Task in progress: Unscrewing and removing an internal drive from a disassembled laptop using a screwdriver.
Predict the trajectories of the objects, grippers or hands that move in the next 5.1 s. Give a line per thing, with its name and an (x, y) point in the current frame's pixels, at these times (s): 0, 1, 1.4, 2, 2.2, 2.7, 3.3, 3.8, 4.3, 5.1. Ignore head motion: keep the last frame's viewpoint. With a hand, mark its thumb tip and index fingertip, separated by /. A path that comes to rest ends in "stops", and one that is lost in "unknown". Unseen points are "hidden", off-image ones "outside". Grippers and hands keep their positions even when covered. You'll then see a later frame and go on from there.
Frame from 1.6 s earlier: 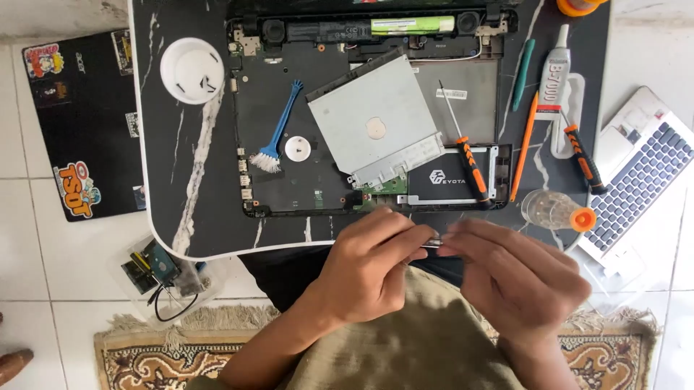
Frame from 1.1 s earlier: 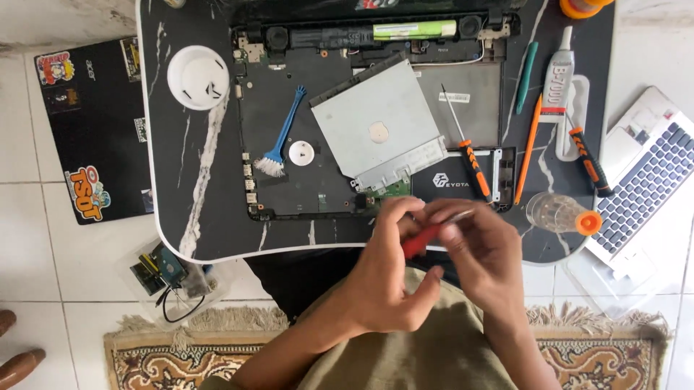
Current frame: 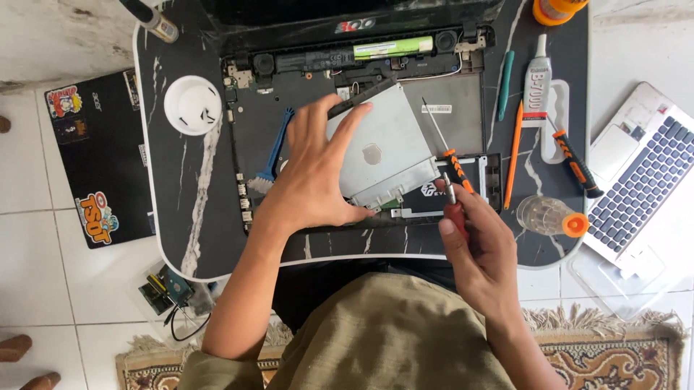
silver optical drive: (376, 146) (385, 171) (381, 166) (382, 165) (380, 164) (393, 173) (392, 176) (403, 185) (393, 182) (373, 156)
red-handled screwdriver: (457, 217) (493, 281) (491, 270) (486, 261) (485, 259) (507, 286) (491, 275) (492, 286) (488, 283) (597, 222)
metal screwdriver bit: (446, 179) (428, 225) (430, 218) (433, 216) (430, 211) (443, 225) (434, 222) (447, 233) (433, 225) (491, 218)
left hand: (375, 216)/(369, 109) (395, 251)/(372, 153) (404, 247)/(368, 149) (404, 241)/(369, 149) (404, 238)/(367, 146) (415, 256)/(374, 156) (414, 255)/(376, 158) (423, 264)/(383, 168) (412, 258)/(374, 165) (403, 214)/(367, 144)
right hand: (444, 220)/(444, 187) (476, 255)/(485, 261) (468, 244)/(483, 243) (485, 245)/(473, 243) (473, 226)/(466, 240) (485, 289)/(529, 288) (481, 259)/(499, 297) (463, 282)/(502, 292) (468, 266)/(489, 294) (578, 223)/(643, 218)

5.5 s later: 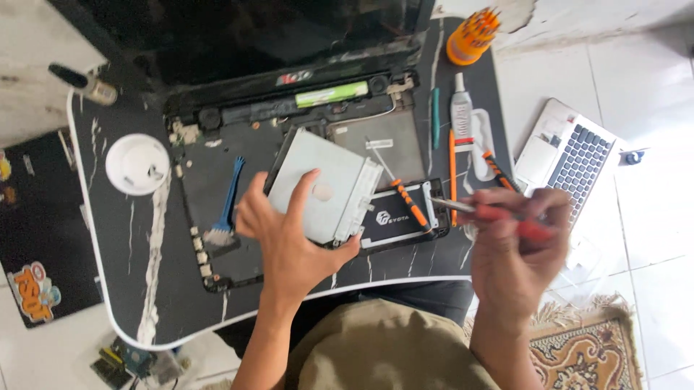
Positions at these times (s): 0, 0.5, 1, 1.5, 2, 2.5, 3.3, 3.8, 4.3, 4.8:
red-handled screwdriver: (504, 219) (439, 240) (488, 122) (522, 40) (560, 96) (483, 285) (444, 294) (436, 294) (428, 295) (429, 298)
orange screwdriver bit holder: (473, 38) (473, 38) (473, 38) (472, 37) (496, 92) (427, 251) (396, 255) (386, 260) (379, 266) (379, 260)
metal screwdriver bit: (439, 202) (382, 237) (362, 228) (359, 211) (371, 226) hidden hidden hidden hidden hidden
left hand: (360, 233)/(321, 177) (386, 238)/(385, 225) (348, 218)/(339, 216) (357, 220)/(358, 207) (370, 230)/(365, 218) (383, 280)/(373, 280) (354, 283)/(369, 281) (350, 285)/(355, 279) (368, 286)/(356, 251) (358, 278)/(357, 272)
right hand: (499, 218)/(524, 213) (424, 247)/(458, 243) (497, 236)/(461, 232) (461, 64)/(490, 12) (474, 119)/(544, 132) (399, 273)/(429, 229) (382, 261)/(407, 228) (372, 273)/(400, 232) (389, 266)/(392, 235) (408, 275)/(396, 238)

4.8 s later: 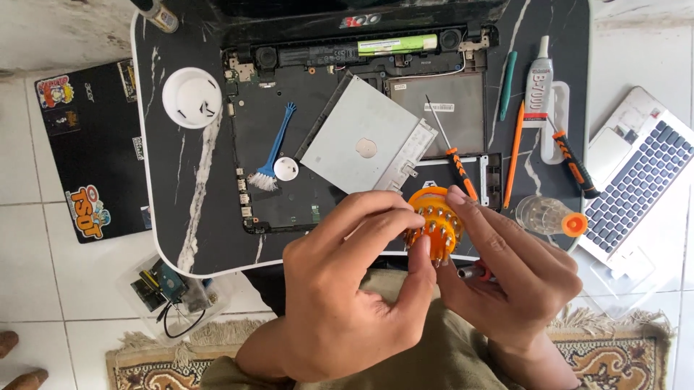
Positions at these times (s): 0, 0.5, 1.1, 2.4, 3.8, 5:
silver optical drive: (365, 139) (365, 139) (365, 139) (365, 139) (365, 144) (367, 162)
red-handled screwdriver: (480, 272) (485, 271) (646, 5) (459, 248) (489, 212) (506, 272)
orange screwdriver bit holder: (434, 222) (440, 233) outside (567, 4) stops
metal screwdriver bit: hidden (407, 205) (386, 170) (421, 220) (467, 169) (417, 208)
left hand: (417, 234)/(419, 226) (416, 238)/(418, 231) (392, 184)/(385, 162) (414, 220)/(411, 209) (380, 211)/(397, 197) (340, 256)/(358, 186)
right hand: (459, 245)/(455, 203) (434, 242)/(453, 203) (569, 16)/outside (454, 242)/(456, 228) (486, 205)/(477, 177) (477, 275)/(501, 241)

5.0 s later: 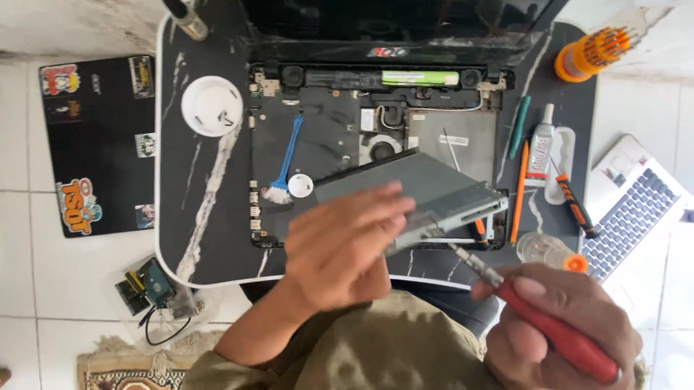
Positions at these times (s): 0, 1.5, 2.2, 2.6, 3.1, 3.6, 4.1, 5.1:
silver optical drive: (407, 197) (396, 191) (386, 196) (378, 194) (362, 188) (379, 192) (380, 189) (398, 183)
red-handled screwdriver: (542, 320) (501, 296) (493, 294) (470, 268) (480, 293) (477, 278) (501, 295) (488, 280)
metal screwdriver bit: (453, 247) (440, 233) (443, 239) (427, 227) (429, 240) (443, 243) stops
left hand: (389, 293)/(401, 222) (391, 226)/(420, 220) (385, 235)/(418, 226) (379, 221)/(410, 215) (372, 242)/(404, 225) (393, 240)/(418, 229) (412, 234)/(421, 234) (406, 262)/(428, 225)
right hand: (515, 320)/(535, 287) (497, 271)/(470, 265) (482, 305)/(500, 310) (472, 258)/(480, 297) (472, 276)/(476, 258) (497, 271)/(477, 275) (476, 262)/(490, 260) (498, 257)/(474, 273)

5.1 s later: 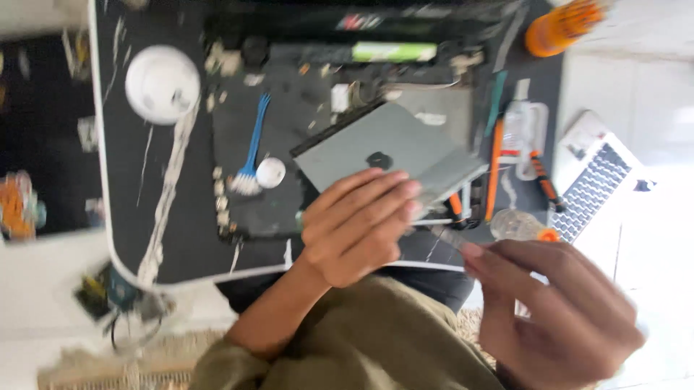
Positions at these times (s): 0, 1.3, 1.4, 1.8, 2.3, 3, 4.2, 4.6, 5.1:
silver optical drive: (388, 160) (341, 145) (341, 144) (351, 142) stops
red-handled screwdriver: (483, 260) (590, 108) (562, 117) (584, 180) (522, 281) (505, 286) (515, 253) (516, 265) (520, 289)
orange screwdriver bit holder: (562, 28) (527, 97) (502, 116) (509, 170) (461, 245) (464, 258) (449, 227) (444, 229) (451, 233)
metal screwdriver bit: (436, 230) hidden hidden hidden (510, 282) hidden hidden hidden hidden
left hand: (399, 247)/(419, 206) (362, 201)/(393, 194) (356, 203)/(393, 192) (378, 213)/(412, 192) (540, 286)/(528, 277) (416, 243)/(456, 256) (444, 260)/(439, 196) (418, 239)/(441, 198) (436, 237)/(458, 204)
right hand: (492, 235)/(468, 253) (513, 119)/(543, 74) (492, 135)/(512, 95) (504, 191)/(522, 141) (480, 276)/(472, 232) (446, 276)/(458, 239) (427, 252)/(464, 198) (429, 264)/(469, 211) (429, 265)/(476, 226)

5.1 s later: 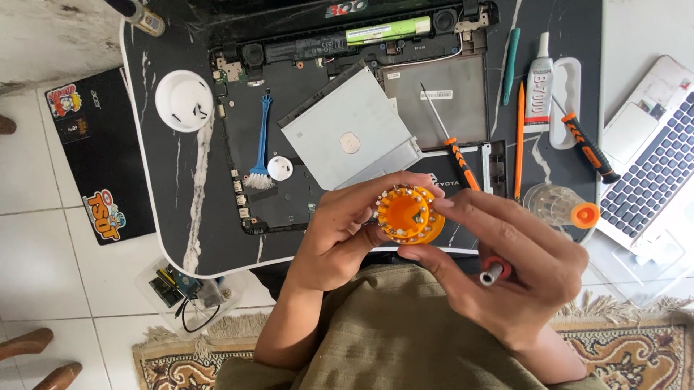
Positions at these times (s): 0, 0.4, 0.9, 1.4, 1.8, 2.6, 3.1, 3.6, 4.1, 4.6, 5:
red-handled screwdriver: (494, 271) (487, 290) (481, 300) (478, 268) (505, 251) (497, 256) (491, 256) (487, 262) (482, 265) (475, 270) (481, 276)
orange screwdriver bit holder: (409, 214) (398, 225) (394, 232) (409, 218) (435, 219) (432, 230) (427, 229) (425, 227) (421, 226) (410, 230) (412, 240)
left hand: (395, 220)/(424, 183) (394, 225)/(424, 200) (389, 222)/(418, 208) (373, 224)/(403, 185) (420, 222)/(407, 205) (423, 238)/(404, 232) (441, 259)/(396, 222) (450, 264)/(395, 215) (443, 267)/(388, 209) (394, 260)/(389, 199) (391, 260)/(390, 207)
right hand: (401, 248)/(444, 205) (401, 259)/(435, 223) (408, 258)/(433, 236) (395, 257)/(441, 198) (442, 231)/(446, 189) (449, 240)/(437, 186) (440, 250)/(443, 180) (431, 257)/(440, 183) (428, 253)/(435, 187) (424, 260)/(433, 196) (436, 260)/(429, 210)

